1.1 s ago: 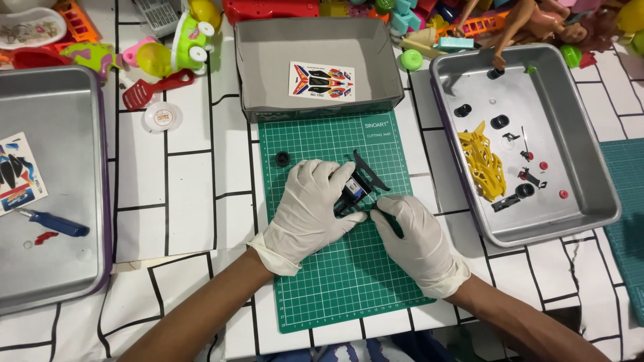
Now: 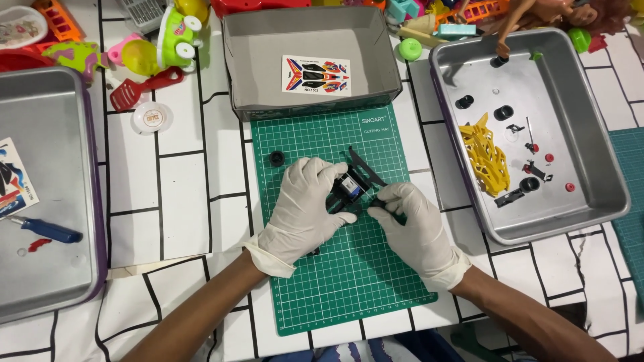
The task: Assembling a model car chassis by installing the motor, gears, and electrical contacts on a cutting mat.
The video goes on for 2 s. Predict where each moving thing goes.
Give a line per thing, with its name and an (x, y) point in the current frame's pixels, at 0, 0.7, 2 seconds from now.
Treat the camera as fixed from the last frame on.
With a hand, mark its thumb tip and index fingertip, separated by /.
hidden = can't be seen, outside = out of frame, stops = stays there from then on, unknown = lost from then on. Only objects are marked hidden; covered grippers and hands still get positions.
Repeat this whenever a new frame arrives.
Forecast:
left hand: (350, 224)/(345, 169) (352, 228)/(347, 168) (358, 231)/(362, 171)
right hand: (372, 210)/(382, 197) (369, 209)/(376, 205) (365, 226)/(365, 173)

